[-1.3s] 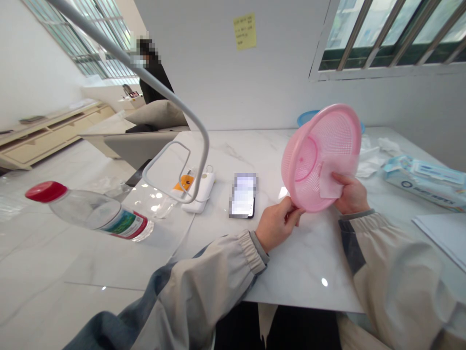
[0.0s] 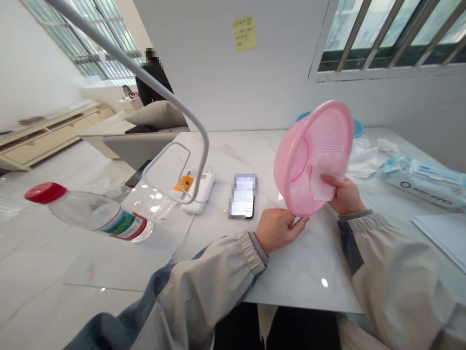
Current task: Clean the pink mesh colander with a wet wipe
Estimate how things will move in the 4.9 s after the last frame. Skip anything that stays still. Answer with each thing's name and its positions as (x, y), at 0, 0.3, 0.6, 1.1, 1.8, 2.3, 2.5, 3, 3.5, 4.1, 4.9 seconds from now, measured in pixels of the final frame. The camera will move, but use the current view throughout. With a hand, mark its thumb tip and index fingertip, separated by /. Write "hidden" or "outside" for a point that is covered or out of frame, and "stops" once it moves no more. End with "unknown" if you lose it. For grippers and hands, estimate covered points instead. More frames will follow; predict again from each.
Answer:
pink mesh colander: (314, 158) (313, 159) (317, 159) (326, 158) (319, 161) (310, 171) (308, 171) (311, 165) (318, 161) (323, 158) (313, 164)
left hand: (306, 219)/(289, 231) (307, 220)/(290, 231) (309, 219)/(292, 228) (302, 211)/(295, 212) (307, 217)/(294, 223) (313, 229)/(293, 236) (313, 229)/(294, 237) (308, 222)/(292, 231) (306, 220)/(290, 231) (303, 215)/(285, 227) (299, 210)/(285, 223)
right hand: (319, 176)/(324, 166) (320, 176)/(325, 166) (324, 175)/(328, 167) (332, 173)/(336, 164) (329, 172)/(331, 162) (324, 173)/(323, 165) (323, 174)/(323, 166) (319, 176)/(319, 165) (320, 177)/(321, 165) (324, 171)/(328, 163) (331, 170)/(335, 164)

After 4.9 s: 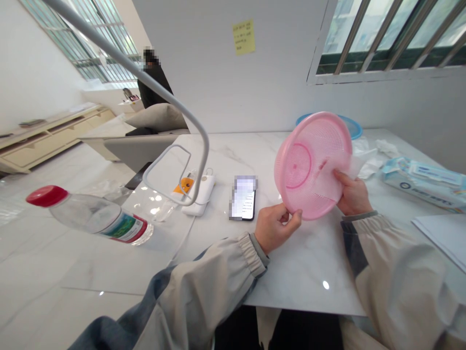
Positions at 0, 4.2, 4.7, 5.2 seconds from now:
pink mesh colander: (313, 165) (322, 158) stops

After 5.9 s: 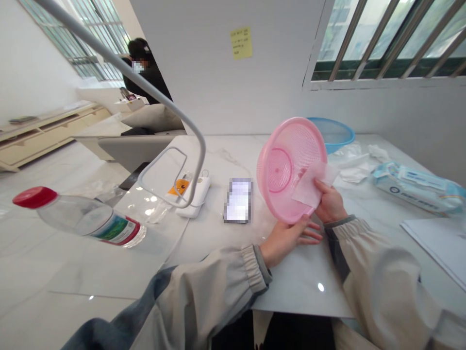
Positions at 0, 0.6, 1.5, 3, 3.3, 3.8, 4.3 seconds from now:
pink mesh colander: (292, 170) (309, 165) (318, 140) (305, 164) (304, 168) (307, 168) (309, 168)
white wet wipe: (312, 186) (314, 189) (314, 185) (279, 199) (278, 205) (286, 206) (286, 206)
left hand: (313, 214)/(315, 221) (296, 213)/(300, 216) (311, 214)/(309, 219) (280, 200)/(285, 215) (292, 209)/(289, 206) (298, 214)/(296, 208) (299, 215)/(298, 209)
right hand: (312, 179)/(311, 172) (313, 178)/(317, 175) (310, 182)/(311, 177) (330, 177)/(333, 164) (328, 179)/(328, 159) (333, 179)/(331, 158) (329, 181)/(332, 158)

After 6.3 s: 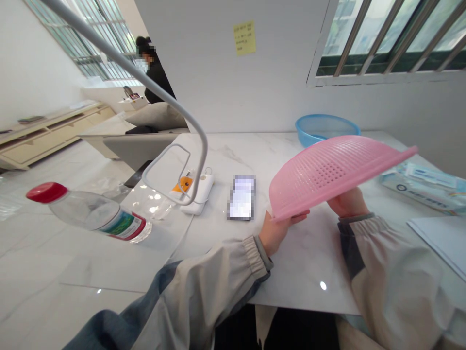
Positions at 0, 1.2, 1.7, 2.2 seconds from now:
pink mesh colander: (335, 173) (335, 174) (341, 182) (335, 175)

